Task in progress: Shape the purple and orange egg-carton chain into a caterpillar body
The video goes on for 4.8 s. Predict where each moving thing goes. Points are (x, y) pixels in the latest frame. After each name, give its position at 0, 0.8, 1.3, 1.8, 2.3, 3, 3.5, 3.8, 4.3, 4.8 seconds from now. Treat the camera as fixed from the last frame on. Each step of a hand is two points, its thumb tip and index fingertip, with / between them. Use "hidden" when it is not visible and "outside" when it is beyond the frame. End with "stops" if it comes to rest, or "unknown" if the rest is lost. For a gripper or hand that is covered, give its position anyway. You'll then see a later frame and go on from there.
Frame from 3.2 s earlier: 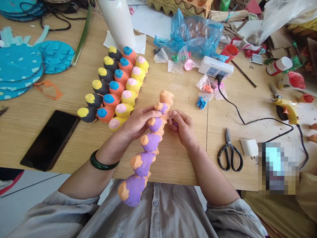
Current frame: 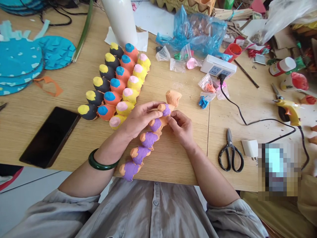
purple and orange egg-carton chain: (153, 132) (154, 137) (153, 134) (154, 135) (158, 138) (153, 136) (150, 133) (153, 133) (156, 134) (156, 134)
small piece of purple clay: hidden hidden hidden hidden hidden hidden (179, 120) (181, 107) (178, 115) (171, 115)
left hand: (167, 111)/(168, 107) (168, 119)/(167, 111) (167, 116)/(171, 112) (168, 116)/(169, 110) (170, 116)/(169, 110) (170, 115)/(167, 108) (167, 107)/(166, 102) (169, 110)/(161, 99) (171, 113)/(172, 108) (169, 112)/(166, 118)
right hand: (164, 114)/(168, 121) (169, 112)/(175, 123) (170, 111)/(174, 123) (169, 112)/(175, 123) (172, 112)/(177, 121) (169, 113)/(174, 124) (177, 114)/(175, 110) (180, 108)/(181, 106) (179, 106)/(174, 105) (166, 117)/(167, 112)

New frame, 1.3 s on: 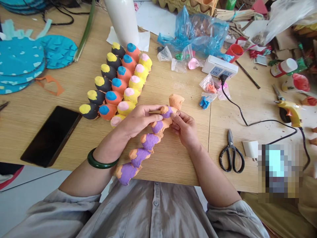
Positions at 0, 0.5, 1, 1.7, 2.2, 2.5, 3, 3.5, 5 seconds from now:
small piece of purple clay: hidden hidden hidden hidden (180, 120) (182, 107) (179, 115) (172, 115) (173, 115)
left hand: (168, 117)/(172, 112) (169, 116)/(170, 110) (171, 116)/(170, 110) (171, 116)/(168, 108) (169, 108)/(167, 102) (170, 110)/(162, 99) (172, 113)/(174, 109) (170, 112)/(167, 118) (173, 116)/(174, 114)
right hand: (171, 112)/(175, 123) (170, 112)/(176, 123) (173, 112)/(178, 121) (170, 113)/(175, 124) (178, 115)/(176, 110) (181, 108)/(182, 106) (181, 107)/(175, 105) (167, 117)/(168, 112) (175, 110)/(171, 122)

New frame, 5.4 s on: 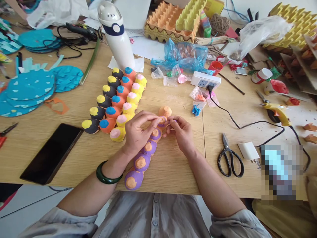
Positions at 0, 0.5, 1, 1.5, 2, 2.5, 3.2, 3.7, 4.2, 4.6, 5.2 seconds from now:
purple and orange egg-carton chain: (152, 141) (152, 141) (152, 140) (157, 140) (157, 142) (156, 144) (155, 144) (156, 142) (160, 142) (156, 144) (150, 146)
left hand: (160, 118)/(161, 120) (165, 123)/(170, 123) (162, 122)/(159, 112) (159, 121)/(161, 113) (162, 119)/(165, 121) (165, 119)/(170, 126) (162, 122)/(163, 126) (163, 120)/(164, 118) (159, 118)/(158, 103) (161, 122)/(159, 101) (163, 126)/(161, 122)
right hand: (167, 118)/(167, 120) (167, 119)/(168, 128) (164, 118)/(166, 124) (163, 120)/(164, 123) (164, 124)/(161, 124) (165, 128)/(159, 127) (167, 128)/(159, 124) (163, 120)/(162, 125) (166, 121)/(165, 125) (162, 125)/(161, 128) (157, 130)/(161, 135)

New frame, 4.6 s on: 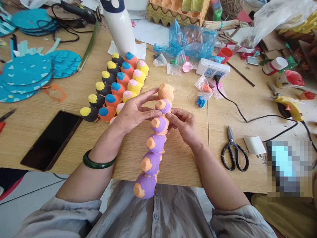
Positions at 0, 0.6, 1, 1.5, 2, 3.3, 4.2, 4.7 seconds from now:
purple and orange egg-carton chain: (158, 134) (151, 135) (149, 136) (157, 135) (164, 136) (156, 134) (149, 135) (154, 133)
left hand: (163, 111)/(162, 88) (166, 116)/(164, 112) (167, 115)/(167, 108) (163, 113)/(165, 103) (165, 114)/(164, 104) (166, 116)/(168, 109) (166, 109)/(170, 108) unknown
right hand: (165, 113)/(164, 118) (160, 118)/(164, 125) (158, 117)/(161, 124) (164, 113)/(164, 120) (166, 113)/(166, 118) (163, 114)/(159, 119) (160, 121)/(158, 124) (161, 114)/(160, 118)

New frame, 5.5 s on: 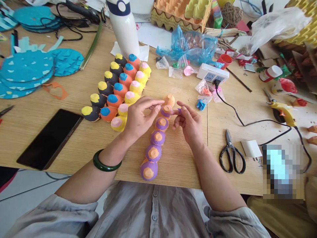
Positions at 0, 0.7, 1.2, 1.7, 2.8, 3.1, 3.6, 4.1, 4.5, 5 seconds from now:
purple and orange egg-carton chain: (160, 131) (160, 131) (160, 131) (160, 131) (163, 126) (164, 125) (163, 128) (162, 128) stops
small piece of purple clay: (179, 110) (171, 113) (169, 112) (170, 111) (162, 97) hidden hidden hidden hidden hidden
left hand: (161, 107)/(165, 104) (169, 110)/(171, 114) (170, 112)/(171, 114) (167, 109)/(166, 110) (162, 105)/(164, 98) (165, 109)/(170, 111) (166, 109)/(168, 116) (168, 110)/(167, 115) (166, 111)/(164, 116) (166, 110)/(165, 114)
right hand: (181, 104)/(175, 102) (171, 111)/(167, 110) (172, 110)/(168, 119) (172, 109)/(172, 112) (173, 110)/(171, 120) (174, 110)/(170, 119) (172, 113)/(169, 121) (171, 113)/(169, 122) stops

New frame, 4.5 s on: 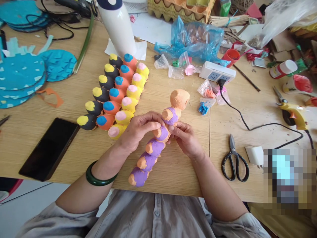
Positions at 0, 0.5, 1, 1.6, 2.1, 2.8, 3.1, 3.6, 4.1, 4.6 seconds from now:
purple and orange egg-carton chain: (158, 141) (158, 140) (156, 140) (158, 141) (155, 144) (157, 143) (158, 144) (161, 148) (158, 147) (157, 148)
left hand: (164, 121)/(163, 127) (165, 121)/(163, 124) (166, 124)/(164, 130) (163, 124)/(169, 123) (160, 133)/(162, 128) (162, 128)/(170, 126) (162, 131)/(170, 123) (160, 135)/(170, 124) (164, 133)/(169, 128) (163, 131)/(168, 129)
right hand: (168, 126)/(167, 132) (168, 125)/(166, 130) (165, 128)/(164, 132) (167, 128)/(164, 130) (163, 131)/(162, 134) (167, 131)/(165, 132) (167, 131)/(166, 133) (170, 134)/(167, 134) (166, 134)/(165, 136) (165, 135)/(164, 135)

